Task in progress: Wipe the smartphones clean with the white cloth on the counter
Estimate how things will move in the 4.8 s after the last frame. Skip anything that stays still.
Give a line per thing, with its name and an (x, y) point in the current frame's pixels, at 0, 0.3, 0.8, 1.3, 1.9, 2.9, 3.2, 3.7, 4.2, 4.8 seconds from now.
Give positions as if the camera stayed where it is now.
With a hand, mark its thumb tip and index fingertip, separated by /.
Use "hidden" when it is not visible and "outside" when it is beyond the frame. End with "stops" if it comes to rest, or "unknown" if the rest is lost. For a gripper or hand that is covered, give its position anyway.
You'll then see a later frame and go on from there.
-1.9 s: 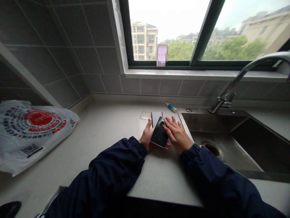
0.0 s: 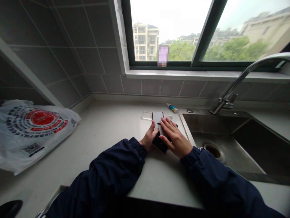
black-screen smartphone with white edges: (163, 138) (162, 137) (160, 129) (159, 128) (155, 125) (159, 129) (161, 131) (160, 133) (157, 128) (155, 126)
white cloth: (163, 128) (164, 127) (158, 130) (159, 131) (161, 133) (164, 128) (165, 126) (164, 126) (163, 128) (160, 135)
left hand: (154, 122)/(170, 124) (153, 121)/(168, 124) (146, 119)/(166, 123) (145, 119)/(166, 123) (142, 117)/(162, 119) (148, 119)/(164, 120) (150, 120)/(165, 120) (150, 119)/(165, 120) (146, 118)/(161, 119) (142, 117)/(158, 118)
right hand: (161, 136)/(159, 121) (159, 139)/(156, 124) (157, 149)/(150, 133) (159, 149)/(151, 140) (161, 140)/(154, 136) (162, 135)/(159, 124) (163, 132)/(163, 119) (163, 132)/(163, 118) (163, 134)/(158, 125) (161, 143)/(154, 139)

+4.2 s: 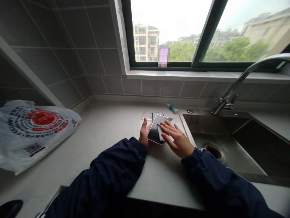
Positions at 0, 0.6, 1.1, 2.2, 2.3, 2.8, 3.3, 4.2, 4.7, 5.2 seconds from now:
black-screen smartphone with white edges: (157, 129) (155, 127) (160, 131) (161, 130) (160, 129) (158, 128) (160, 131) (163, 135) (163, 146) (163, 142)
white cloth: (163, 129) (160, 136) (166, 128) (161, 129) (159, 130) (158, 133) (161, 133) (165, 138) (169, 147) (166, 136)
left hand: (146, 119)/(161, 120) (142, 118)/(158, 119) (150, 119)/(164, 119) (150, 118)/(166, 122) (147, 118)/(164, 122) (145, 118)/(165, 124) (156, 121)/(167, 124) (166, 140)/(169, 128) (166, 149)/(170, 142) (167, 143)/(170, 138)
right hand: (163, 135)/(158, 126) (161, 143)/(154, 140) (164, 133)/(160, 123) (159, 142)/(154, 128) (158, 145)/(151, 132) (158, 151)/(149, 144) (162, 136)/(155, 127) (169, 130)/(165, 130) (170, 128)/(166, 124) (164, 137)/(160, 138)

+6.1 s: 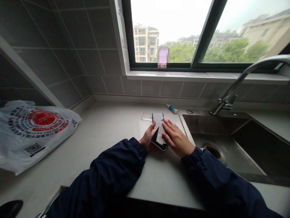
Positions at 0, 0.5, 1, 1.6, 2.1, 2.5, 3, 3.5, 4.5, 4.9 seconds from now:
black-screen smartphone with white edges: (161, 137) (163, 137) (162, 137) (161, 131) (159, 129) (158, 128) (154, 126) (152, 125) (159, 130) (160, 132)
white cloth: (162, 133) (163, 131) (162, 132) (157, 139) (154, 137) (153, 138) (157, 138) (158, 135) (163, 131) (164, 130)
left hand: (155, 121)/(169, 124) (153, 121)/(170, 124) (151, 120)/(169, 122) (148, 120)/(168, 125) (145, 119)/(165, 122) (143, 119)/(163, 121) (141, 118)/(159, 118) (140, 118)/(157, 118) (151, 119)/(165, 119) (153, 120)/(166, 121)
right hand: (163, 134)/(161, 123) (164, 132)/(164, 120) (159, 138)/(159, 122) (157, 148)/(152, 130) (156, 153)/(148, 136) (157, 151)/(149, 136) (159, 146)/(151, 137) (160, 143)/(152, 134) (162, 135)/(161, 122) (163, 132)/(165, 120)

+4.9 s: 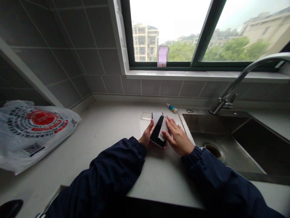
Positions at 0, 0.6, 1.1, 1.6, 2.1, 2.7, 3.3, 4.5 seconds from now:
white cloth: (164, 129) (166, 127) (164, 129) (162, 130) (159, 135) (155, 137) (155, 136) (162, 127)
left hand: (153, 119)/(166, 121) (154, 120)/(167, 123) (154, 120)/(167, 120) (152, 119)/(166, 120) (147, 118)/(164, 120) (144, 118)/(164, 122) (145, 118)/(161, 118) unknown
right hand: (163, 131)/(164, 119) (163, 131)/(167, 117) (161, 133)/(165, 118) (158, 137)/(160, 121) (154, 147)/(154, 127) (155, 156)/(148, 136) (154, 155)/(148, 134) (162, 132)/(164, 116)

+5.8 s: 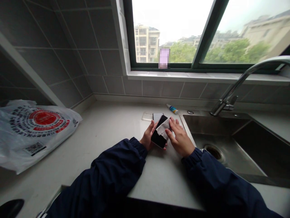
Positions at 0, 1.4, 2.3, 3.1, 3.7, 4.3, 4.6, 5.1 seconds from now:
black-screen smartphone with white edges: (161, 132) (157, 129) (161, 130) (166, 127) (166, 135) (165, 133) (164, 132) (165, 135)
white cloth: (164, 128) (160, 137) (158, 138) (161, 132) (168, 130) (170, 128) stops
left hand: (154, 121)/(166, 120) (146, 118)/(161, 119) (150, 118)/(165, 121) (151, 120)/(169, 123) (164, 129)/(172, 126) (161, 126)/(171, 122) (157, 123)/(170, 122) (159, 124)/(173, 125)
right hand: (166, 130)/(167, 119) (159, 142)/(154, 133) (157, 153)/(149, 138) (159, 142)/(156, 126) (168, 131)/(166, 119) (173, 126)/(173, 116) stops

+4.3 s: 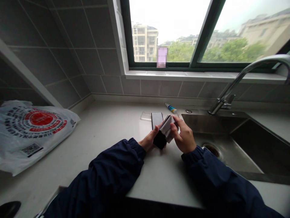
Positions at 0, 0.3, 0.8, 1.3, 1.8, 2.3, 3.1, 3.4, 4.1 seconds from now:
black-screen smartphone with white edges: (164, 132) (162, 131) (163, 134) (163, 135) (164, 132) (161, 126) (158, 126) (155, 124) (155, 124)
white cloth: (168, 127) (168, 128) (169, 129) (166, 129) (161, 130) (158, 128) (157, 130) stops
left hand: (159, 125)/(169, 121) (155, 122)/(168, 121) (157, 123)/(171, 124) (156, 123)/(171, 124) (150, 120)/(167, 124) (149, 119)/(165, 122) (143, 117)/(163, 119) (142, 116)/(160, 118) (143, 117)/(159, 118)
right hand: (171, 125)/(171, 115) (173, 123)/(171, 116) (173, 124)/(170, 116) (167, 129)/(163, 122) (161, 137)/(156, 130) (158, 142)/(152, 138) (159, 142)/(152, 141) (160, 141)/(155, 141) (159, 142)/(154, 131)

